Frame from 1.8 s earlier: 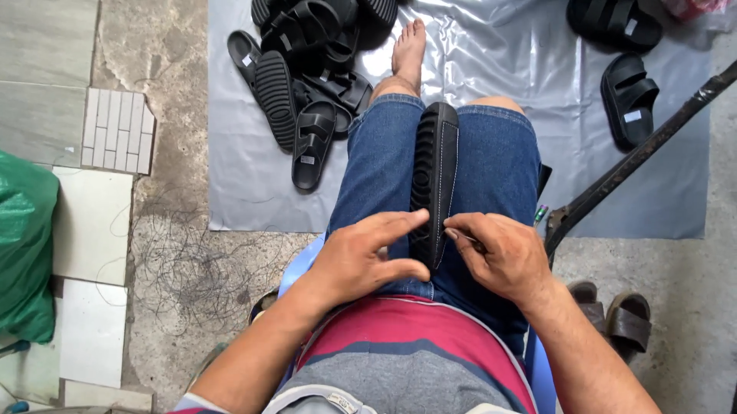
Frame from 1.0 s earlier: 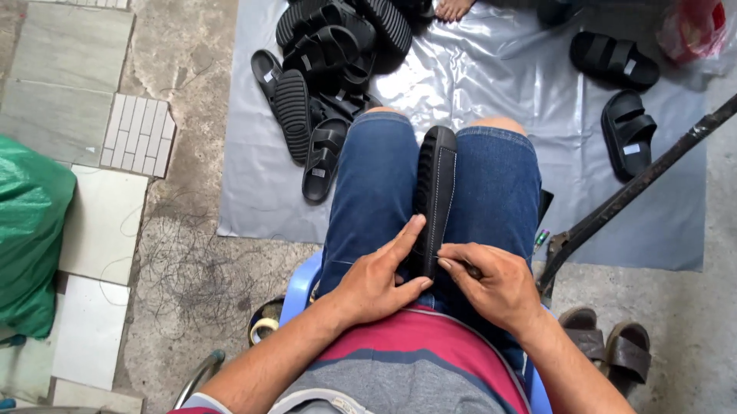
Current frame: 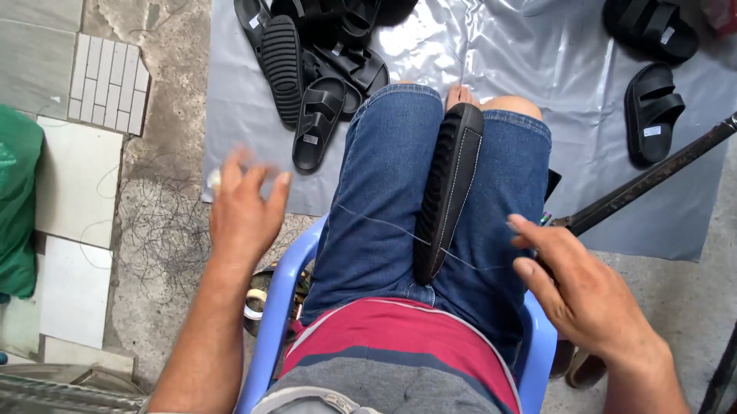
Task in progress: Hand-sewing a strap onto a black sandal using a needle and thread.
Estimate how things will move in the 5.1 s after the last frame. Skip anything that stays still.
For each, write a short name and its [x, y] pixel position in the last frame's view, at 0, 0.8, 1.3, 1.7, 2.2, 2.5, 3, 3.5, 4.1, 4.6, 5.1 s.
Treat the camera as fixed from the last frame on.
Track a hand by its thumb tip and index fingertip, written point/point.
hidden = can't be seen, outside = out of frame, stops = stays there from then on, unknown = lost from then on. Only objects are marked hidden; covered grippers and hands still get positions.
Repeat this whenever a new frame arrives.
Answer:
sewing awl needle: [537, 255] [449, 239] [446, 239] [446, 245] [446, 242] [449, 237] [442, 239] [440, 237] [477, 248] [455, 257] [473, 251]
thin white thread: [430, 244] [435, 245] [435, 245] hidden hidden hidden [407, 254] [426, 235] [468, 251] [442, 246] [452, 253]
left hand: [286, 177]/[274, 177] [428, 262]/[436, 197] [427, 262]/[435, 197] [431, 263]/[442, 202] [437, 263]/[442, 197] [445, 262]/[447, 196] [378, 272]/[384, 272] [412, 248]/[448, 218] [453, 255]/[459, 236] [431, 273]/[440, 267] [401, 246]/[420, 233]
right hand: [521, 268]/[512, 219] [484, 255]/[446, 232] [482, 255]/[443, 233] [469, 264]/[448, 236] [469, 257]/[454, 243] [463, 255]/[452, 239] [461, 256]/[445, 237] [454, 257]/[441, 234] [514, 278]/[473, 238] [452, 268]/[447, 264] [470, 250]/[465, 240]

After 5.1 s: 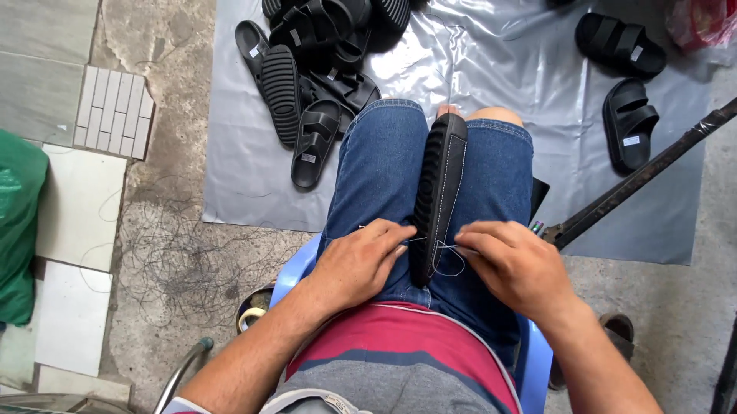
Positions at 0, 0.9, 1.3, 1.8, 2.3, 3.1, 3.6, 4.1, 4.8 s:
sewing awl needle: [466, 251] [470, 247] [449, 241] [447, 237] [446, 240] [453, 239] [450, 239] [491, 234] [456, 246]
thin white thread: [447, 254] [442, 236] [406, 238] [453, 248] hidden hidden [436, 238] [464, 236] [445, 239]
left hand: [399, 248]/[416, 236] [409, 249]/[432, 228] [368, 205]/[376, 180] [432, 256]/[436, 196] [438, 257]/[438, 195] [437, 257]/[435, 203] [420, 240]/[432, 232] [414, 239]/[451, 217] [436, 255]/[442, 246]
right hand: [464, 250]/[458, 241] [450, 240]/[447, 233] [474, 254]/[451, 238] [481, 245]/[447, 231] [477, 257]/[448, 237] [472, 251]/[456, 238] [465, 252]/[447, 232] [523, 262]/[484, 227] [458, 240]/[459, 244]

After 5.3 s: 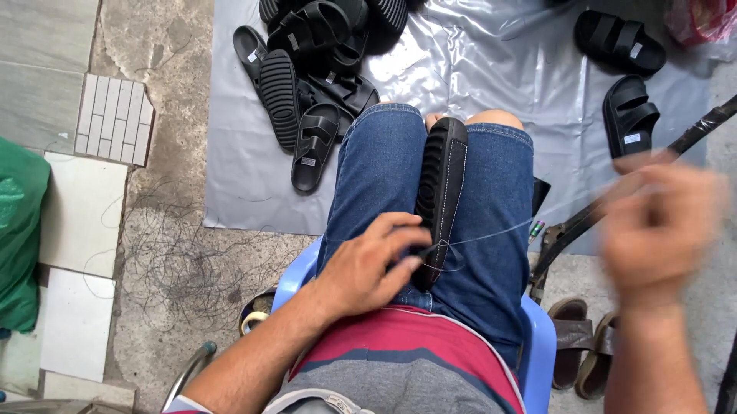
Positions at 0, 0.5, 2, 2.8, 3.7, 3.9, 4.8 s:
sewing awl needle: [460, 243] [464, 235] [451, 235] [451, 236] [447, 234] [444, 236] [453, 237]
thin white thread: [461, 243] [446, 232] [452, 243] hidden [408, 249] [409, 254] [453, 249]
left hand: [414, 261]/[431, 240] [367, 285]/[391, 296] [432, 253]/[438, 192] [442, 252]/[443, 189] [379, 257]/[393, 250] [379, 276]/[386, 270] [410, 243]/[456, 217]
right hand: [646, 175]/[640, 169] [452, 232]/[451, 222] [484, 243]/[448, 227] [474, 251]/[454, 234] [468, 244]/[452, 229] [463, 246]/[447, 234] [470, 253]/[453, 238]

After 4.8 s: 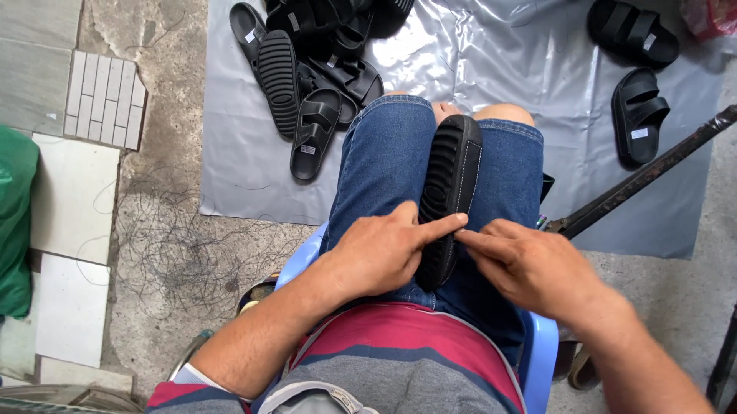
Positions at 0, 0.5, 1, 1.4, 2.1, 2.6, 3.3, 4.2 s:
sewing awl needle: [458, 239] [512, 254] [466, 251] [470, 247] [478, 236] [492, 246] [464, 231] [446, 238]
thin white thread: [458, 252] [486, 250] [455, 244] [463, 247] [449, 232] [437, 233] [440, 238] [440, 238]
left hand: [414, 244]/[462, 218] [472, 248]/[473, 240] [450, 267]/[453, 258] [424, 268]/[445, 254] [437, 269]/[440, 219] [367, 204]/[380, 220] [444, 254]/[450, 190] [433, 260]/[437, 196]
right hand: [476, 256]/[458, 239] [524, 277]/[500, 225] [462, 264]/[467, 260] [708, 173]/[715, 155] [462, 230]/[462, 220] [478, 261]/[472, 229] [495, 242]/[462, 224] [474, 253]/[452, 237]

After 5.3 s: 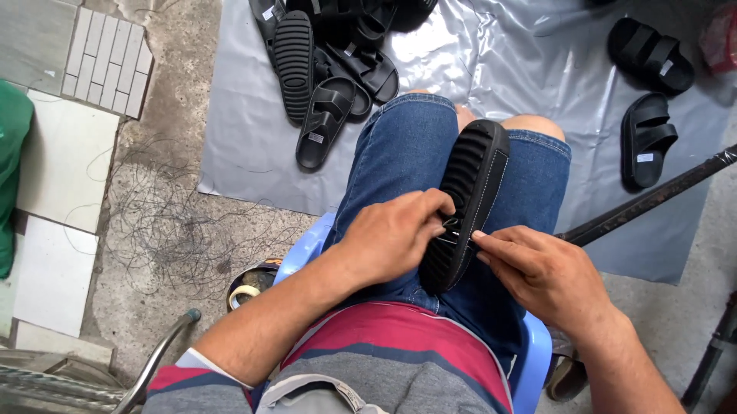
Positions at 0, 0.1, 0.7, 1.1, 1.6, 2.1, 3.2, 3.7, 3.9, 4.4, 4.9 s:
black sandal with white stitching: [466, 205] [469, 201] [467, 210] [472, 198] [473, 204] [469, 210] [470, 211] [454, 217] [450, 215] [449, 215] [456, 211]
sewing awl needle: [471, 238] [470, 239] [540, 238] [527, 255] [492, 260] [526, 249] [503, 262] [478, 284] [492, 277] [448, 248] [452, 245]
thin white thread: [447, 238] [454, 239] [506, 238] [515, 256] [479, 253] [492, 258] [483, 246] [444, 263] stops
left hand: [439, 228]/[448, 211] [446, 242]/[464, 224] [453, 247]/[485, 223] [497, 258]/[497, 246] [467, 269]/[471, 264] [442, 253]/[455, 224] [453, 272]/[458, 196] [429, 286]/[432, 221] [405, 262]/[414, 248] [419, 266]/[432, 203] [433, 265]/[449, 200]
right hand: [486, 258]/[475, 235] [485, 257]/[474, 234] [569, 266]/[532, 223] [548, 284]/[519, 241] [479, 268]/[481, 262] [514, 256]/[515, 227] [484, 256]/[482, 246] [456, 277]/[452, 276] [470, 281]/[465, 270] [480, 273]/[448, 241] [485, 265]/[455, 236]

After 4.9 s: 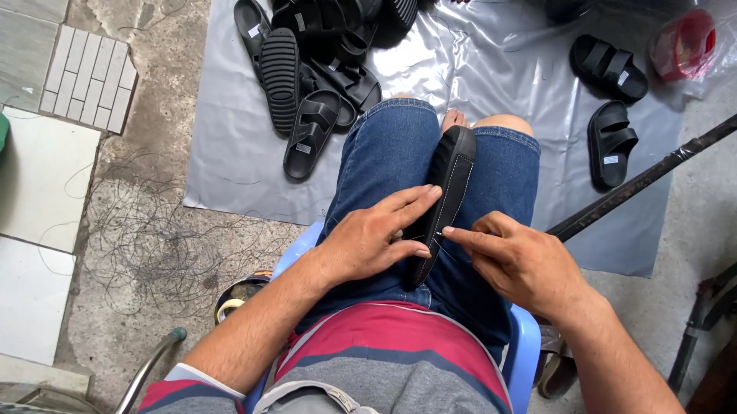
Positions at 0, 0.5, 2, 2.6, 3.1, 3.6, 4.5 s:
sewing awl needle: [443, 236] [457, 238] [447, 232] [448, 233] [506, 224] [476, 236] [477, 244]
thin white thread: [439, 245] hidden [428, 232] [434, 227] [475, 227] [467, 228] [457, 248]
left hand: [426, 255]/[439, 192] [448, 257]/[456, 194] [416, 228]/[422, 204] [425, 229]/[447, 177] [426, 232]/[460, 208] [450, 232]/[456, 228] [434, 266]/[444, 259]
right hand: [475, 254]/[446, 227] [482, 254]/[460, 230] [467, 249]/[455, 233] [467, 249]/[452, 229] [530, 256]/[504, 215] [466, 248]/[463, 228] [470, 243]/[469, 231]

